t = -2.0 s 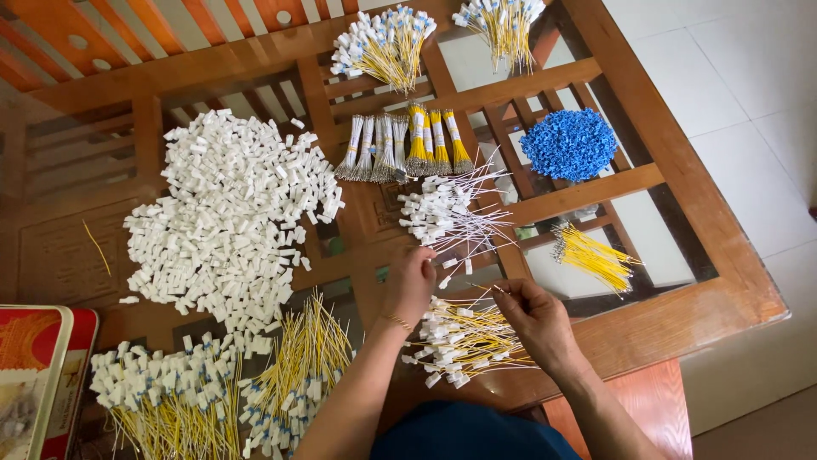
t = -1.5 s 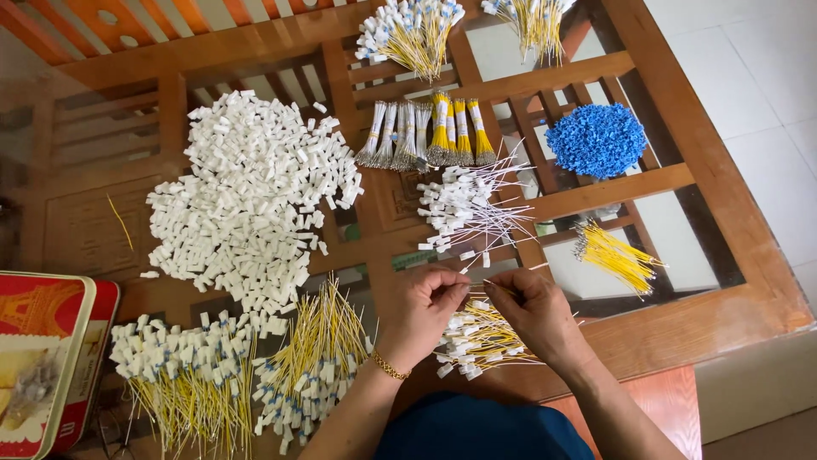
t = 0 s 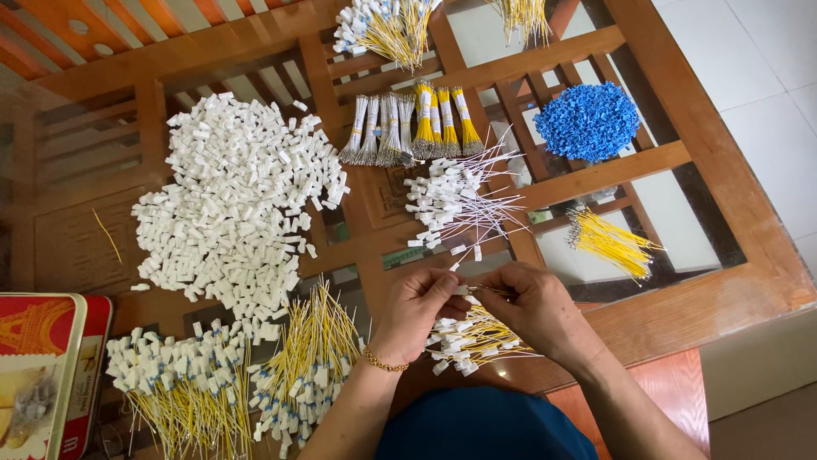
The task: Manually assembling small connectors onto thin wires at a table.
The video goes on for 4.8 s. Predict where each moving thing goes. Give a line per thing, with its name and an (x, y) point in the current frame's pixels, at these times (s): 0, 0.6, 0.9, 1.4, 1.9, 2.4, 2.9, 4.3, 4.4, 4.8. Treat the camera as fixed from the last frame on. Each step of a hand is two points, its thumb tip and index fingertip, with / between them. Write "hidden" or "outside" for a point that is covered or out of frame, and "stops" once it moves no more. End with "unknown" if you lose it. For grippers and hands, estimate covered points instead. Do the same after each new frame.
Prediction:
white wire with connector: (461, 248) (461, 248) (461, 248) (462, 247) (461, 253) (456, 277) (463, 277) hidden hidden hidden
thin yellow wire: hidden hidden hidden (544, 257) (503, 266) (470, 277) (476, 278) hidden hidden hidden
small bunch of yellow wires: hidden hidden hidden hidden hidden hidden hidden (591, 237) (589, 237) (613, 210)
left hand: (452, 278)/(461, 281) (463, 283)/(466, 286) (462, 287)/(464, 291) (461, 254)/(454, 242) (464, 263)/(460, 251) (450, 281)/(451, 265) (457, 282)/(458, 269) (459, 267)/(452, 262) (456, 264)/(449, 262) (440, 244)/(438, 231)
right hand: (482, 298)/(482, 293) (480, 298)/(476, 292) (480, 301)/(478, 301) (551, 272)/(545, 258) (509, 276)/(509, 268) (474, 283)/(481, 282) (487, 283)/(487, 281) (583, 251)/(593, 244) (581, 249)/(590, 247) (614, 221)/(619, 212)

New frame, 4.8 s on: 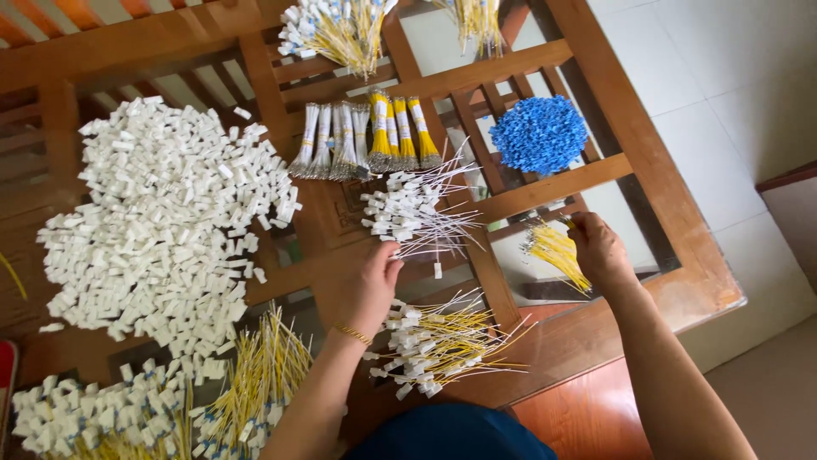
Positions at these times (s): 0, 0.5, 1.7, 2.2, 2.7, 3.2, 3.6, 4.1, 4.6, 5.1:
white wire with connector: (398, 257) (414, 271) (425, 307) (419, 298) (420, 302) (427, 306) (427, 308) hidden hidden hidden
small bunch of yellow wires: (568, 222) (563, 224) (459, 292) (466, 290) (464, 299) (451, 300) (444, 298) (532, 274) (495, 280) (469, 284)
left hand: (400, 266)/(398, 252) (410, 281)/(414, 264) (421, 302)/(423, 295) (406, 296)/(409, 287) (407, 298)/(411, 290) (415, 298)/(416, 289) (422, 303)/(422, 296) (445, 282)/(427, 276) (427, 262)/(427, 258) (447, 289)/(445, 284)
right hand: (570, 234)/(574, 225) (544, 235)/(543, 239) (434, 308)/(444, 310) (435, 308)/(446, 306) (440, 317)/(457, 314) (435, 322)/(447, 323) (429, 312)/(438, 311) (517, 277)/(521, 289) (489, 279)/(489, 291) (457, 290)/(459, 307)

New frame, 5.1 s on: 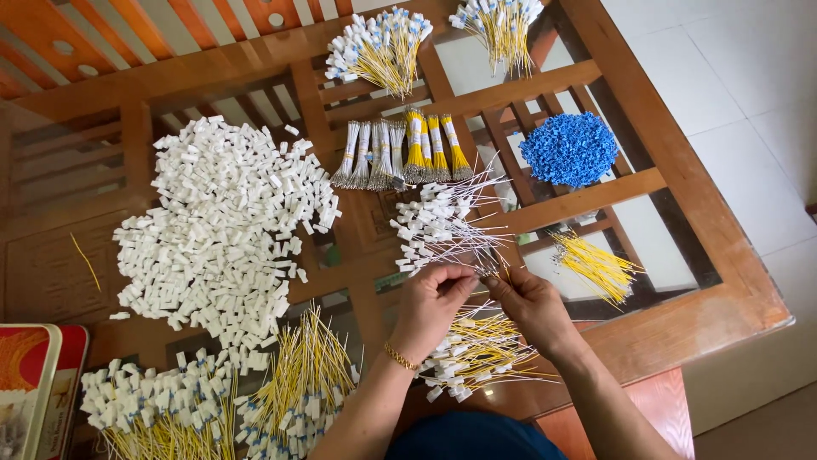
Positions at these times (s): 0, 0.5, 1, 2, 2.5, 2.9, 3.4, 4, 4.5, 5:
white wire with connector: (470, 273) (471, 277) (468, 282) (470, 287) (467, 285) (463, 297) (450, 310) hidden hidden hidden
white wire with connector: hidden hidden hidden hidden hidden hidden hidden (426, 265) (448, 281) (455, 285)
small bunch of yellow wires: (500, 276) (502, 278) (514, 277) (503, 283) (494, 279) (486, 291) (535, 269) (521, 269) (501, 279) (502, 280)
left hand: (480, 280)/(478, 276) (473, 287)/(474, 282) (458, 275)/(456, 267) (460, 277)/(458, 270) (457, 276)/(455, 270) (454, 291)/(451, 287) (452, 307)/(451, 304) (428, 274)/(418, 269) (457, 288)/(455, 274) (447, 289)/(450, 275)
right hand: (489, 281)/(491, 298) (491, 287)/(496, 300) (489, 293)/(494, 286) (483, 297)/(492, 295) (477, 293)/(488, 299) (476, 302)/(488, 310) (525, 279)/(517, 280) (510, 274)/(502, 278) (478, 293)/(481, 291) (483, 299)/(488, 295)

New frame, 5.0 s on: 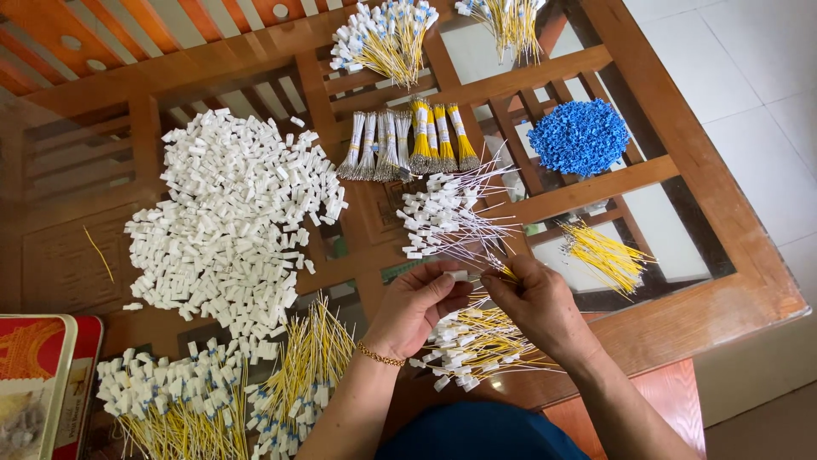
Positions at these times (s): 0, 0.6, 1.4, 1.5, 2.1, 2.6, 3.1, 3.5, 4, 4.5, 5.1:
white wire with connector: hidden hidden hidden hidden hidden hidden (438, 248) (446, 236) (470, 268) (469, 275) (451, 292)
small bunch of yellow wires: (507, 271) (498, 276) (568, 249) (553, 261) (530, 273) (519, 276) (517, 278) (518, 263) (509, 267) (504, 271) (529, 259)
left hand: (451, 280)/(454, 265) (456, 282)/(461, 270) (423, 273)/(422, 259) (424, 266)/(423, 253) (428, 251)/(426, 244) (431, 252)/(431, 242) (432, 249)/(431, 248) (443, 244)/(444, 231) (465, 270)/(466, 258) (458, 274)/(461, 265) (451, 294)/(452, 289)
right hand: (488, 290)/(493, 286) (482, 290)/(486, 290) (560, 259)/(558, 260) (542, 269)/(543, 274) (508, 279)/(512, 286) (498, 285)/(500, 284) (497, 289)/(498, 288) (496, 274)/(497, 274) (491, 276)/(498, 259) (492, 290)/(492, 282) (518, 269)/(515, 273)

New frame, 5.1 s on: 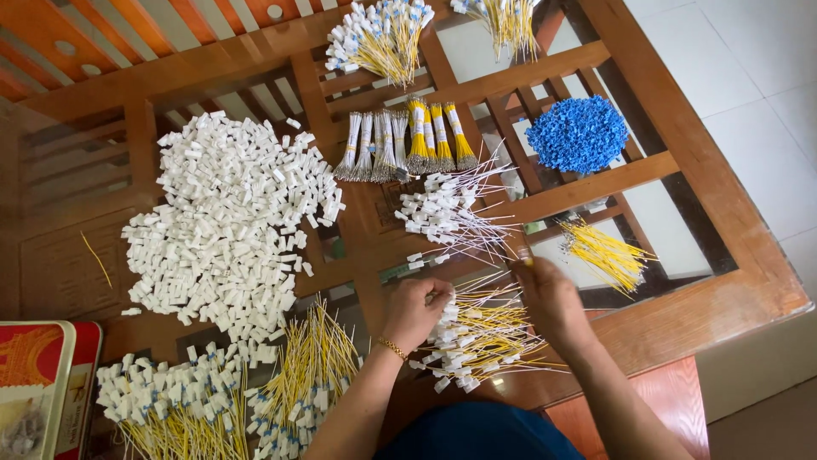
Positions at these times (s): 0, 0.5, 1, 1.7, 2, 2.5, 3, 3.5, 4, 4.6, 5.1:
white wire with connector: (417, 264) (442, 259) (459, 272) (464, 288) (468, 290) (469, 294) (480, 292) hidden hidden hidden hidden
white wire with connector: hidden hidden hidden hidden hidden hidden hidden hidden (412, 265) (466, 275) (492, 288)
small bunch of yellow wires: (527, 261) (517, 272) (496, 275) (492, 282) (492, 281) (489, 285) (511, 250) (483, 277) (467, 272) (495, 267) (524, 279)
left hand: (450, 297)/(451, 292) (445, 264)/(441, 262) (452, 276)/(457, 270) (454, 283)/(462, 275) (463, 286)/(469, 276) (463, 287)/(467, 279) (466, 295)/(468, 289) (428, 303)/(429, 298) (412, 272)/(408, 263) (465, 278)/(466, 268) (490, 289)/(490, 285)
right hand: (516, 271)/(513, 276) (505, 283)/(507, 282) (485, 284)/(481, 269) (481, 295)/(479, 281) (480, 295)/(486, 291) (478, 297)/(485, 300) (500, 264)/(505, 276) (479, 289)/(488, 284) (469, 281)/(463, 276) (486, 291)/(482, 278) (509, 304)/(512, 295)

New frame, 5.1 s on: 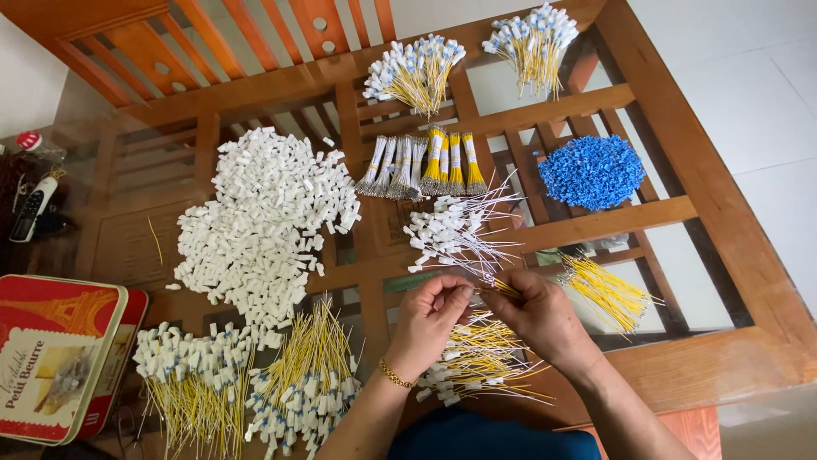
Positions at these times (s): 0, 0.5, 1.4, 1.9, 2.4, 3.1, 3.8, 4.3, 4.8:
white wire with connector: (472, 290) (464, 292) (467, 297) (461, 299) (443, 306) hidden hidden hidden hidden
white wire with connector: hidden hidden hidden hidden hidden (421, 254) (457, 295) stops
small bunch of yellow wires: (504, 286) (509, 285) (506, 287) (484, 291) (495, 270) (496, 264) (494, 290) (495, 289) (487, 284)
left hand: (469, 290)/(471, 287) (454, 285)/(458, 281) (455, 288)/(461, 292) (451, 290)/(452, 298) (445, 306)/(439, 307) (430, 262)/(420, 254) (452, 303)/(457, 286) stops
right hand: (486, 307)/(491, 299) (489, 309)/(496, 303) (488, 312)/(494, 305) (474, 304)/(476, 304) (483, 280)/(486, 290) (482, 273)/(484, 281) (489, 304)/(497, 301) (487, 303)/(496, 302) (480, 300)/(487, 308)

